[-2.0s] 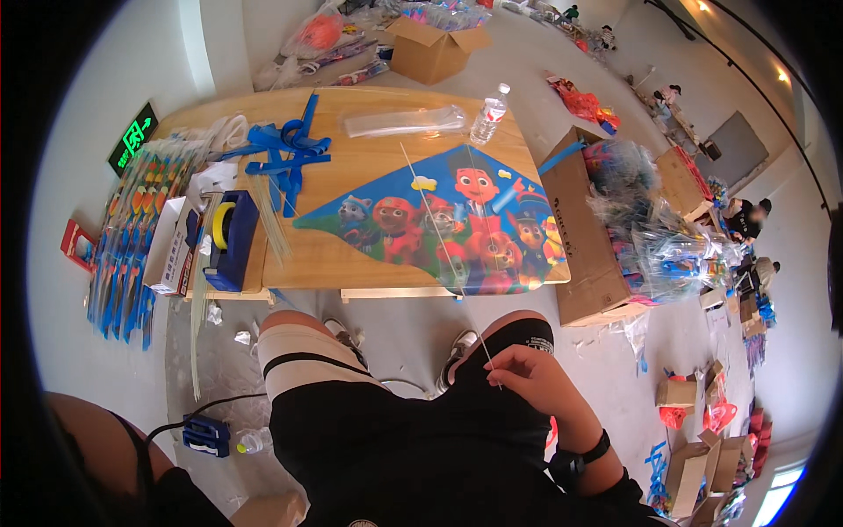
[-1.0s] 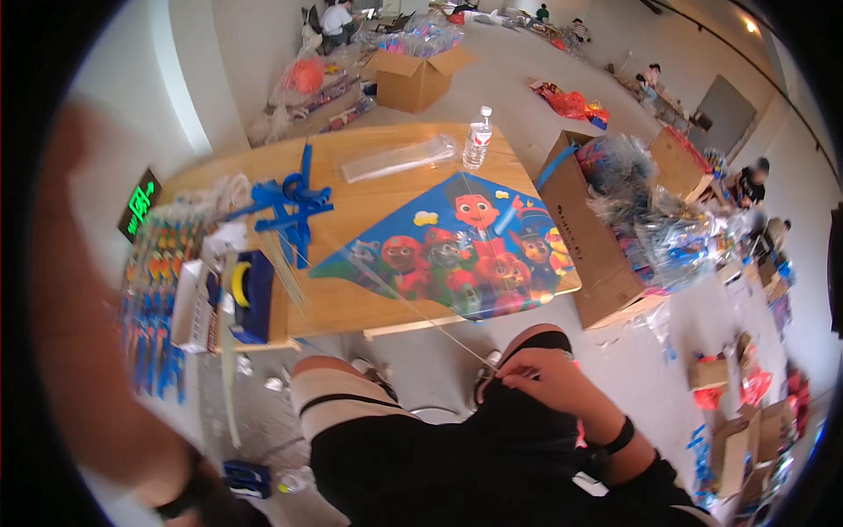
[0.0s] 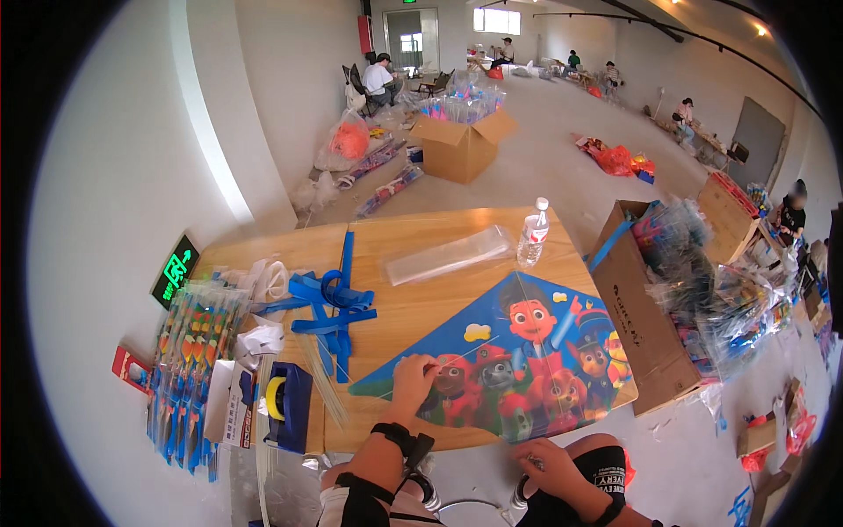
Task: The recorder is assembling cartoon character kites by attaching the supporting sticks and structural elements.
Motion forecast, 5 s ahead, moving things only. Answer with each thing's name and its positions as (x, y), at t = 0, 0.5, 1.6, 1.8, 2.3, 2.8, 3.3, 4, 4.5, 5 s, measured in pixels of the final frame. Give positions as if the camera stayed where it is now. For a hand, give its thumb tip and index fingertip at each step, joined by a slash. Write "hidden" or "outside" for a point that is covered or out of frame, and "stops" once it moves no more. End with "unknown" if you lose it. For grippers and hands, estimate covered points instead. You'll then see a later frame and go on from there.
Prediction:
thin white kite stick: (458, 354) (436, 365) (419, 357) (420, 355) (426, 354) (424, 354) stops
left hand: (438, 371)/(435, 364) (439, 400)/(422, 374) (440, 391)/(424, 363) stops
right hand: (523, 463)/(519, 455) (494, 431)/(491, 423) (446, 381)/(441, 353) (444, 375)/(438, 349) (442, 354)/(444, 350) (441, 354)/(438, 347) (451, 365)/(448, 343) (447, 366)/(446, 338) unknown

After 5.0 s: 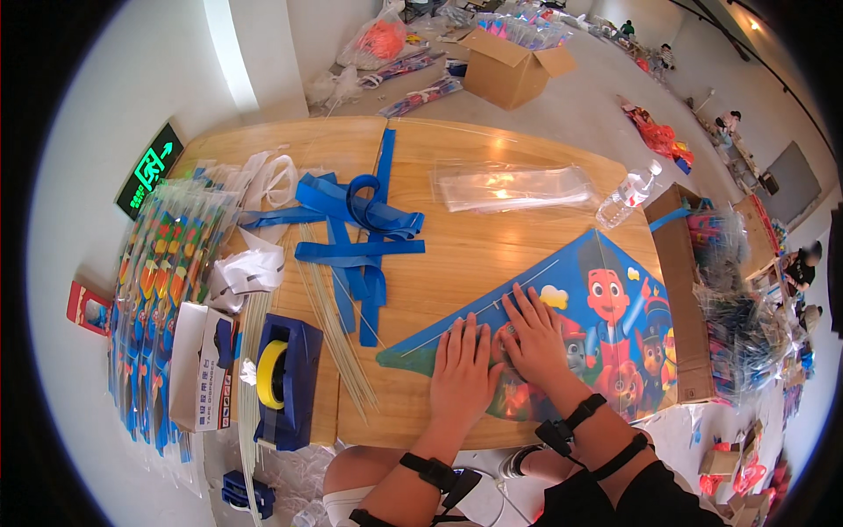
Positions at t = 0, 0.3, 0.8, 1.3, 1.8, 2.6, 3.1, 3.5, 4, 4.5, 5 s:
long strip of clear tape: hidden hidden hidden hidden hidden hidden hidden hidden hidden (246, 509) (262, 518)
right hand: (506, 334)/(509, 298) (504, 335)/(506, 300) (505, 334)/(507, 300) (506, 334)/(509, 300) (506, 333)/(510, 299) (659, 377)/(616, 388) unknown

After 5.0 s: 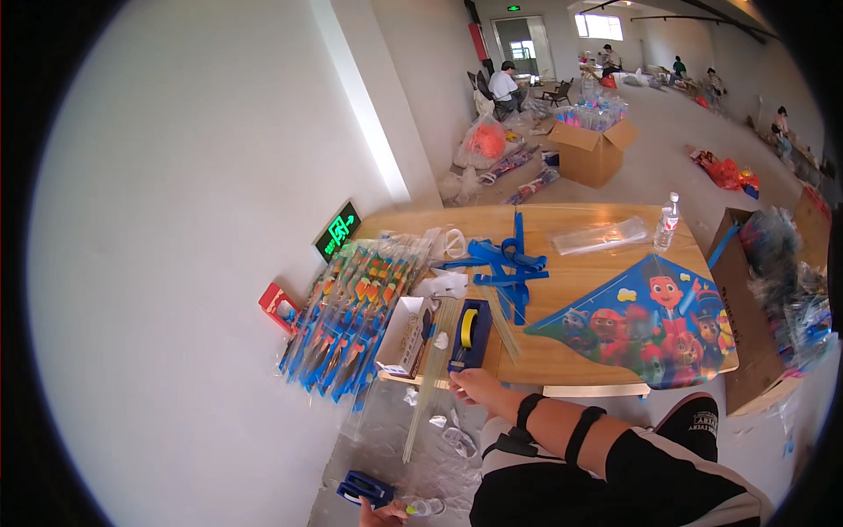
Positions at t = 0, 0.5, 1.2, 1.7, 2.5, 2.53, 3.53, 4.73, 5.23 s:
long strip of clear tape: (416, 445) (422, 441) (513, 408) (695, 371) (710, 372) (710, 372) (622, 285) (588, 306) (584, 309)
left hand: (385, 509)/(395, 515) (377, 501)/(389, 515) (459, 483)/(460, 483) (582, 405)/(579, 385) (602, 403)/(600, 399) (599, 402)/(597, 397) (549, 320)/(544, 319) (536, 335)/(527, 333) (534, 338)/(527, 335)
right hand: (449, 373)/(448, 384) (456, 368)/(456, 377) (579, 332)/(580, 327) (794, 322)/(795, 319) (804, 330)/(806, 320) (803, 329)/(804, 321) (699, 250)/(698, 249) (637, 275)/(644, 264) (632, 279)/(641, 271)

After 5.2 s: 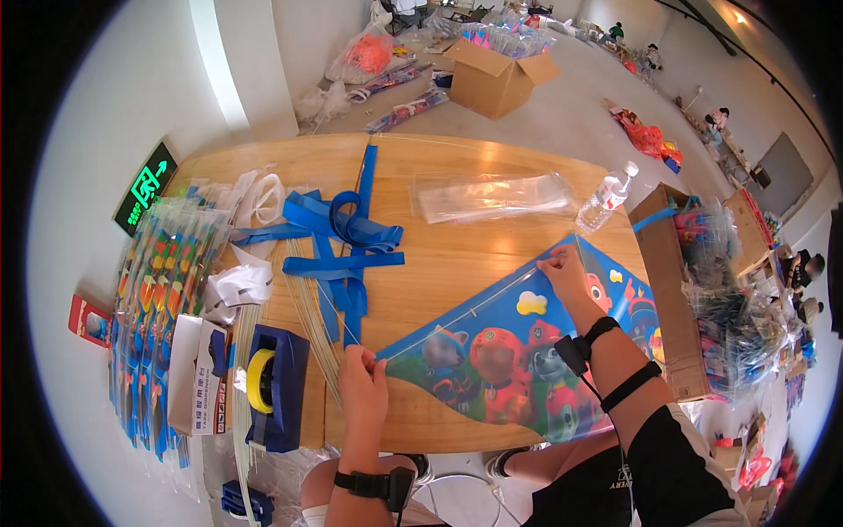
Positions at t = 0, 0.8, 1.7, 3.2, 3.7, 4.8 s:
left hand: (381, 364)/(370, 361) (382, 362)/(371, 358) (380, 361)/(369, 357) (453, 382)/(408, 345) (441, 381)/(398, 346) (433, 380)/(396, 347)
right hand: (538, 263)/(553, 254) (537, 263)/(551, 261) (537, 266)/(553, 266) (536, 266)/(550, 265) (543, 267)/(546, 264) (468, 342)/(458, 322)

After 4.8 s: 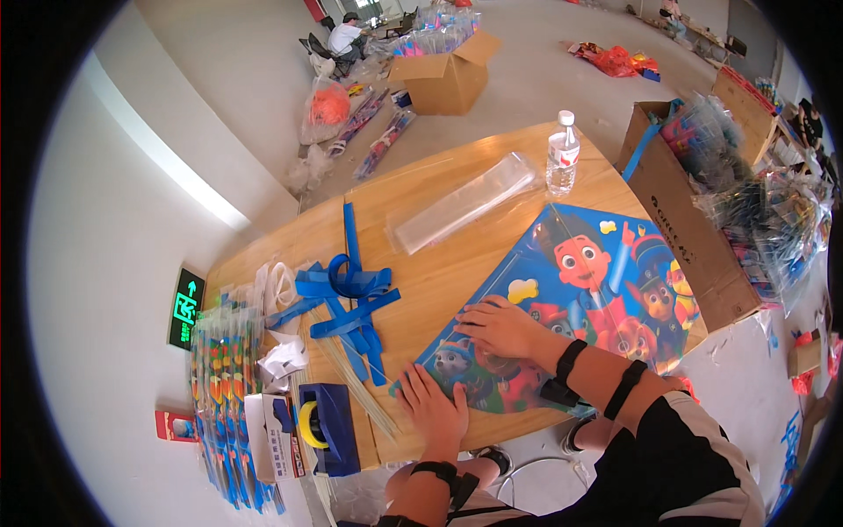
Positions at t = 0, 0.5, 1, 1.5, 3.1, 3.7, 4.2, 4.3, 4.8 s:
right hand: (476, 344)/(461, 330) (487, 334)/(467, 311) (503, 314)/(485, 292) (515, 287)/(508, 257) (670, 394)/(661, 383) (664, 413)/(658, 410) (650, 412)/(644, 411) (644, 415)/(637, 414) (635, 413)/(630, 415)

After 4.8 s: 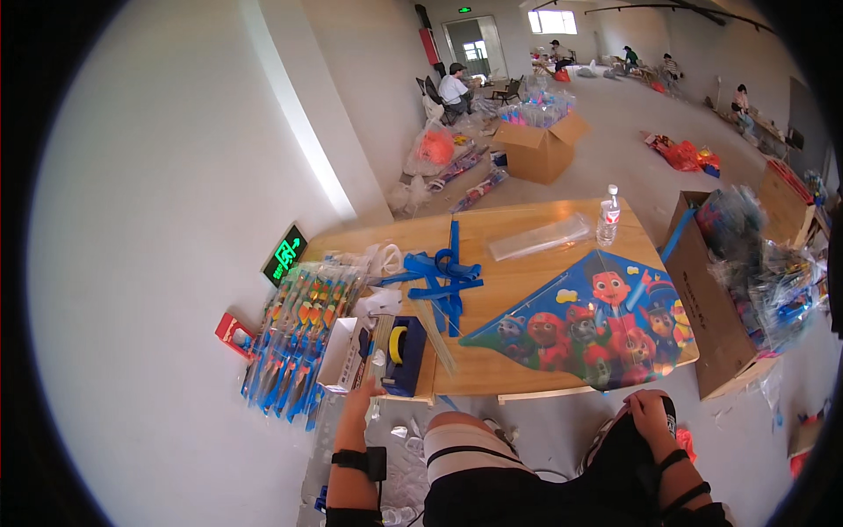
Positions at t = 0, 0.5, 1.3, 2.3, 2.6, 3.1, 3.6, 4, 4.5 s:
short piece of clear tape: (381, 387) (377, 400) (556, 394) (535, 403) (535, 399) (536, 363) (526, 318) stops
left hand: (369, 375)/(383, 391) (381, 398)/(373, 401) (510, 388)/(564, 386) (531, 402)/(531, 399) (538, 400)/(533, 397) (529, 358)/(529, 359) (523, 314)/(517, 315) stops
right hand: (633, 398)/(630, 402) (633, 400)/(629, 403) (560, 400)/(559, 395) (560, 413)/(551, 416) (567, 406)/(552, 410) (541, 371)/(538, 367) (534, 320)/(537, 319) stops

